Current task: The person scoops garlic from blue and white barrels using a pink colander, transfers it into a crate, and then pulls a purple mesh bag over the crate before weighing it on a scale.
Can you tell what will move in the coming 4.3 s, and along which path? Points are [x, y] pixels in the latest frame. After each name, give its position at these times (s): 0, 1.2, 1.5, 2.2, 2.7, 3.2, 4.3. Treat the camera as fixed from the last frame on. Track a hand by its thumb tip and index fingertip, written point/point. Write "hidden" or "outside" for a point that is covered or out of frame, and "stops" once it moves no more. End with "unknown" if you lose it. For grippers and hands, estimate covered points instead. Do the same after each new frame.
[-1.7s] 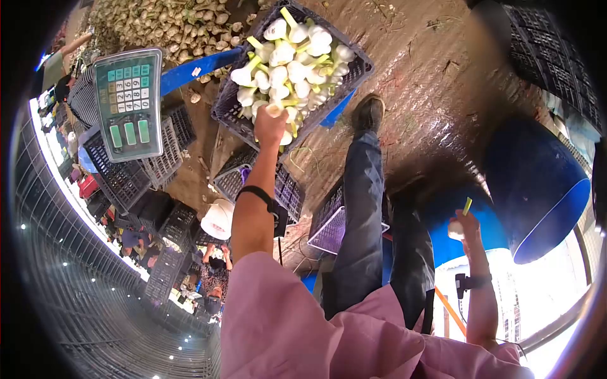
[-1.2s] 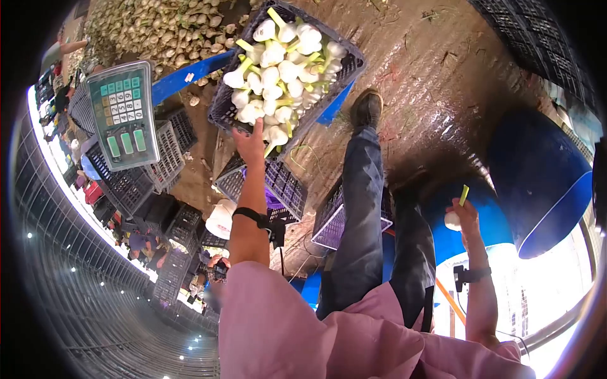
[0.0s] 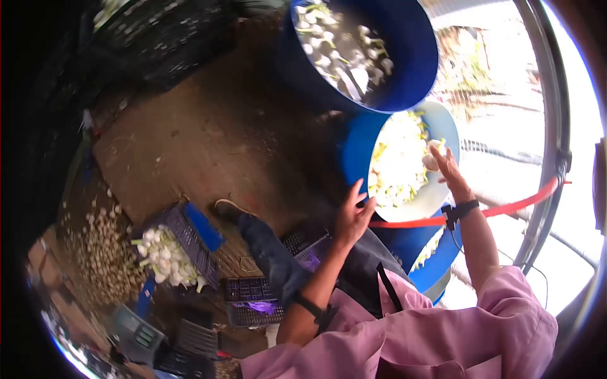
black plastic crate of garlic: [175, 248] [175, 248] [175, 248] [174, 258] [172, 262] [155, 281] [169, 264]
purple mesh bag: [180, 248] [180, 248] [180, 248] [176, 257] [173, 261] [155, 281] [169, 264]
left hand: [376, 198]/[362, 182] [170, 280]/[165, 282] [186, 289]/[183, 292] [187, 295]/[192, 292] [185, 289]/[184, 295] [166, 284]/[165, 288] [193, 281]/[201, 279]
right hand: [431, 154]/[436, 148] [153, 266]/[145, 266] [169, 271]/[167, 275] [140, 242]/[135, 233] [143, 237]/[143, 230] [156, 276]/[148, 276] [171, 249]/[169, 242]

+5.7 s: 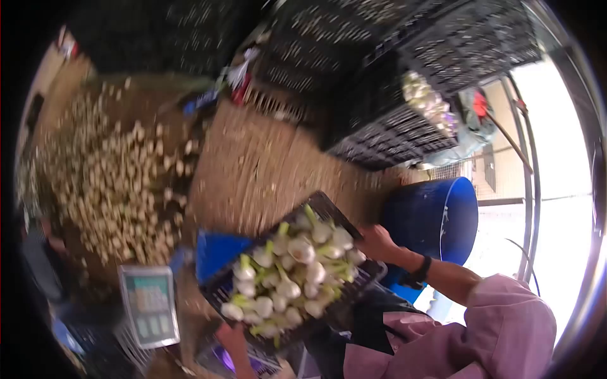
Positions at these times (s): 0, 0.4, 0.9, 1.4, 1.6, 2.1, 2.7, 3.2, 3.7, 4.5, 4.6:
black plastic crate of garlic: [292, 275] [411, 198] [457, 86] [439, 88] [442, 82] [447, 85] [442, 84] [441, 96] [438, 95] stops
purple mesh bag: [292, 275] [420, 196] [461, 82] [436, 82] [440, 75] [445, 78] [440, 76] [446, 88] [451, 91] [472, 80] [466, 81]
left hand: [238, 322]/[228, 317] [316, 207]/[302, 212] [435, 45]/[422, 44] [437, 46]/[425, 36] [435, 47]/[421, 33] [437, 51]/[422, 40] [437, 51]/[422, 42] [406, 58]/[398, 61] [412, 67]/[407, 69] [438, 51]/[434, 55] [436, 63]/[432, 66]
right hand: [356, 243]/[360, 236] [469, 204]/[468, 201] [500, 121]/[497, 123] [476, 118]/[474, 120] [475, 109]/[472, 112] [489, 108]/[484, 110] [479, 107]/[476, 108] [481, 113]/[476, 114] [482, 137]/[478, 139] [503, 118]/[499, 121] [501, 121]/[497, 127]

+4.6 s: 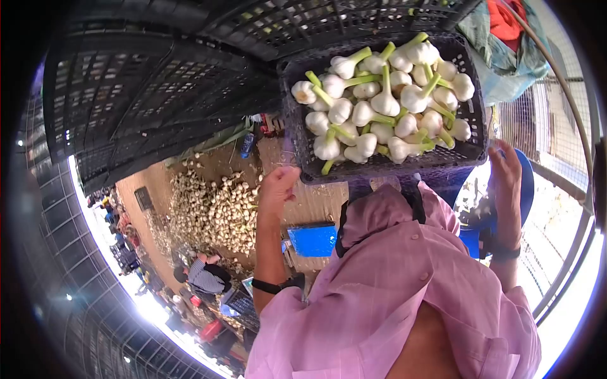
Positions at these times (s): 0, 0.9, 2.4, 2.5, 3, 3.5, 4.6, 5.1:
purple mesh bag: [381, 114] [381, 109] [393, 94] [398, 91] [395, 96] [367, 91] [356, 101] [351, 100]
left hand: [295, 169]/[295, 174] [279, 75]/[288, 86] [262, 86]/[265, 81] [255, 85]/[259, 80] [220, 104]/[224, 99] [296, 154]/[245, 120] [233, 118]/[238, 133] [267, 88]/[274, 96]
right hand: [494, 147]/[493, 147] [476, 116]/[482, 122] [475, 40]/[469, 45] [490, 28]/[486, 29] [517, 92]/[515, 85] [493, 117]/[500, 92] [482, 58]/[475, 59] [404, 161]/[418, 84]

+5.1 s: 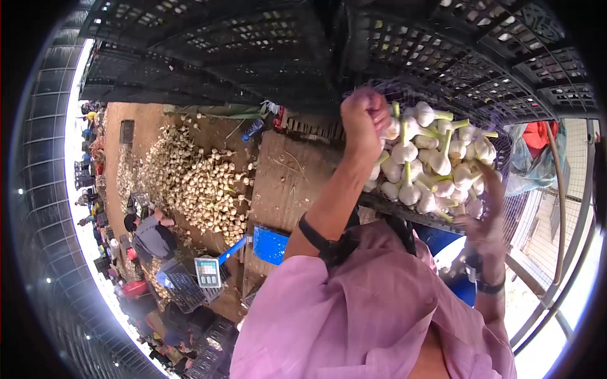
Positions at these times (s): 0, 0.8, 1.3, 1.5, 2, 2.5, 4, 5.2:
purple mesh bag: [427, 147] [419, 151] [428, 161] [438, 162] [433, 159] [428, 158] [435, 157] [460, 145]
left hand: [369, 96]/[372, 107] [374, 124]/[384, 133] [410, 158]/[420, 165] [353, 153]/[360, 104] [435, 172]/[442, 153] [430, 157]/[427, 168] [443, 154]/[442, 161] [471, 139]/[471, 147]
right hand: [453, 214]/[483, 162] [417, 178]/[412, 173] [429, 166]/[423, 146] [434, 167]/[431, 165] [430, 185]/[425, 177] [459, 202]/[459, 175] [497, 194]/[507, 174] [515, 178]/[527, 144]

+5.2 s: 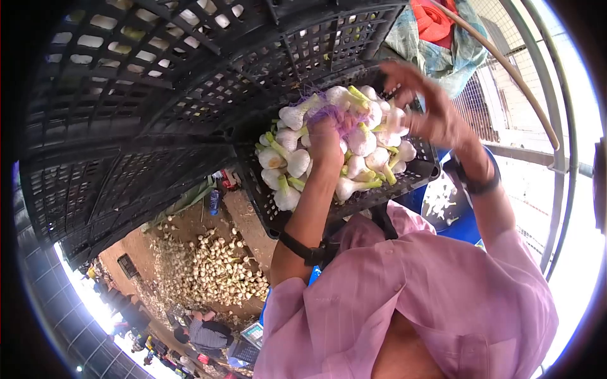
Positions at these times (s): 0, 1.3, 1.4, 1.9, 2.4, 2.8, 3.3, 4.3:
purple mesh bag: [334, 121] [369, 159] [376, 190] [376, 163] hidden hidden hidden [344, 145]
white zip tie: hidden hidden hidden hidden hidden [215, 169] [221, 215] [205, 250]
bundle of white zip ties: [207, 179] [207, 179] [207, 179] [207, 179] [207, 179] [207, 179] [190, 188] [214, 181]
left hand: [335, 110]/[338, 118] [377, 158]/[382, 160] [379, 198]/[382, 197] [207, 232]/[206, 228] [212, 187]/[213, 187] [219, 175]/[221, 175] [223, 221]/[224, 222] [214, 252]/[211, 249]
right hand: [390, 122]/[383, 69] [361, 123]/[334, 152] [344, 149]/[335, 157] [370, 154]/[385, 160] [274, 185]/[281, 184] [272, 184]/[278, 184] [254, 193]/[260, 190] [360, 167]/[360, 158]

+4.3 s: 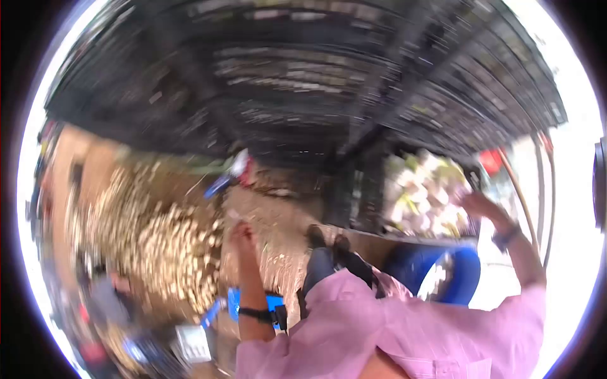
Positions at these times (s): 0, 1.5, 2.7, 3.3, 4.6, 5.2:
purple mesh bag: [455, 194] [484, 214] [454, 196] [463, 204] [476, 224] [472, 216]
white zip tie: [235, 217] [473, 188] hidden hidden hidden [464, 188]
left hand: [246, 225]/[244, 221] [450, 186]/[447, 186] [408, 202]/[406, 197] [475, 264]/[471, 258] [481, 201]/[475, 194] [467, 197]/[460, 213]
right hand: [460, 211]/[460, 207] [468, 209]/[467, 199] [461, 191]/[469, 200] [465, 188]/[469, 199] [461, 215]/[462, 211] [472, 197]/[466, 206]

